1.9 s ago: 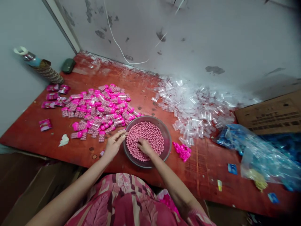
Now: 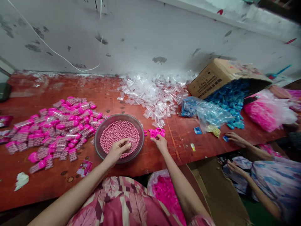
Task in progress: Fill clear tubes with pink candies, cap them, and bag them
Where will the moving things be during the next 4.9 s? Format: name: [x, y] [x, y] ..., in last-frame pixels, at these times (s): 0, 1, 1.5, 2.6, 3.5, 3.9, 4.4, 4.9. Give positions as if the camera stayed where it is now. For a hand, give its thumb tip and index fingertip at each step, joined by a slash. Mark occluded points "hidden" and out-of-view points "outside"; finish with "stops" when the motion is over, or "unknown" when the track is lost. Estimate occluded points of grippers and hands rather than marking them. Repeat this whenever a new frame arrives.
clear plastic tube: [130, 142] [134, 137] [132, 137] [130, 138] [84, 119] [94, 89] stops
pink tube cap: [153, 136] [139, 136] [134, 135] [133, 137] [88, 114] [94, 92] stops
clear plastic tube: hidden hidden hidden hidden hidden [147, 118] [142, 124] [129, 129]
left hand: [131, 144]/[133, 140] [118, 140]/[122, 137] [116, 140]/[120, 134] [111, 140]/[116, 136] [76, 119]/[72, 111] [110, 130]/[110, 126] [120, 131]/[122, 129] [126, 133]/[129, 130]
right hand: [152, 138]/[154, 139] [125, 143]/[125, 137] [121, 138]/[118, 133] [126, 139]/[126, 132] [136, 123]/[134, 124] [146, 119]/[146, 119] [141, 124]/[143, 125] [131, 131]/[132, 125]

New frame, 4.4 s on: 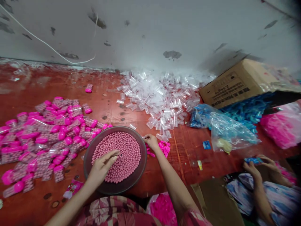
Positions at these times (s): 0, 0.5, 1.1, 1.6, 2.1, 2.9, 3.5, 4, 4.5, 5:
clear plastic tube: [144, 138] [129, 158] [108, 167] [101, 168] [111, 184] [117, 172] [132, 163] [140, 175] [131, 185] [123, 185]
pink tube cap: hidden hidden hidden hidden hidden hidden [152, 146] [147, 174] [138, 183] [128, 183]
left hand: [116, 158]/[119, 152] [124, 166]/[128, 158] [77, 183]/[86, 174] [94, 174]/[101, 164] [109, 190]/[116, 176] [114, 177]/[117, 168] [131, 165]/[134, 159] [139, 181]/[142, 172] [127, 191]/[132, 180] [125, 190]/[131, 178]
right hand: [143, 138]/[145, 138] [131, 162]/[132, 151] [110, 167]/[108, 168] [101, 176]/[105, 167] [114, 191]/[110, 183] [153, 143]/[150, 143] [152, 146]/[150, 146] [142, 185]/[142, 172] [141, 189]/[135, 179] [132, 189]/[127, 181]

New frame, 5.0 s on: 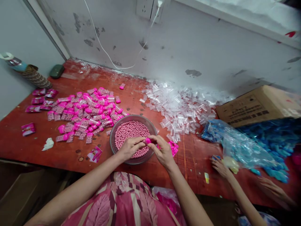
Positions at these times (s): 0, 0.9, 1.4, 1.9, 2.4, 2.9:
clear plastic tube: [144, 142] [143, 143] [143, 145] [112, 113] hidden hidden
pink tube cap: [148, 141] [147, 144] [146, 144] [114, 113] hidden hidden
clear plastic tube: [157, 131] [157, 131] [157, 131] [158, 128] [146, 129] [125, 139]
left hand: [145, 144]/[150, 140] [143, 144]/[147, 141] [143, 142]/[147, 141] [114, 112]/[111, 106] [125, 127]/[125, 123] [109, 140]/[110, 135]
right hand: [150, 145]/[148, 138] [154, 146]/[153, 139] [147, 141]/[144, 141] [158, 128]/[158, 126] [149, 131]/[146, 129] [125, 140]/[124, 139]

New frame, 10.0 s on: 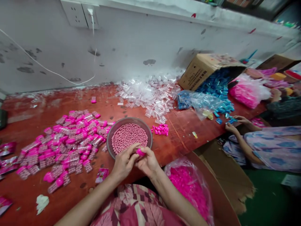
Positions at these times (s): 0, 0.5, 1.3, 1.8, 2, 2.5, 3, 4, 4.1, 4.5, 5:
clear plastic tube: [138, 153] [93, 142] hidden hidden hidden hidden hidden hidden hidden hidden hidden
pink tube cap: [140, 152] [98, 141] hidden hidden hidden hidden hidden hidden hidden hidden hidden
clear plastic tube: hidden [156, 121] [135, 126] [123, 143] [122, 145] [128, 138] [124, 148] [131, 131] [132, 130] [131, 126] [137, 133]
left hand: [137, 154]/[140, 144] [100, 142]/[93, 137] [125, 143]/[126, 141] [111, 161]/[112, 157] [115, 153]/[115, 146] [126, 142]/[129, 139] [124, 150]/[124, 146] [130, 133]/[131, 130] [130, 131]/[132, 129] [130, 128]/[131, 126] [136, 135]/[136, 132]
right hand: [141, 149]/[138, 148] [154, 121]/[152, 121] [140, 125]/[136, 125] [123, 144]/[121, 145] [124, 143]/[122, 143] [130, 143]/[128, 139] [136, 141]/[136, 141] [139, 117]/[135, 115] [139, 113]/[137, 113] [140, 116]/[139, 113] [151, 128]/[151, 129]

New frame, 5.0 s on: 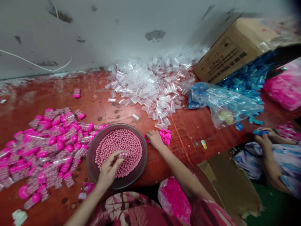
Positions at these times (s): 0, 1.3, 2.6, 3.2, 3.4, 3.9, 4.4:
clear plastic tube: [123, 155] [124, 170] [109, 183] [122, 176] [118, 167] hidden hidden
pink tube cap: [148, 137] [126, 174] [114, 180] [125, 172] [121, 163] hidden hidden
left hand: [121, 159]/[122, 152] [123, 176]/[126, 164] [111, 188]/[116, 175] [118, 177]/[123, 169] [115, 170]/[119, 162] [45, 158]/[35, 152] [95, 166]/[97, 156]
right hand: [148, 136]/[147, 137] [133, 176]/[126, 170] [135, 188]/[130, 168] [124, 165]/[120, 172] [120, 157]/[117, 165] [131, 121]/[125, 119] [135, 121]/[138, 119]

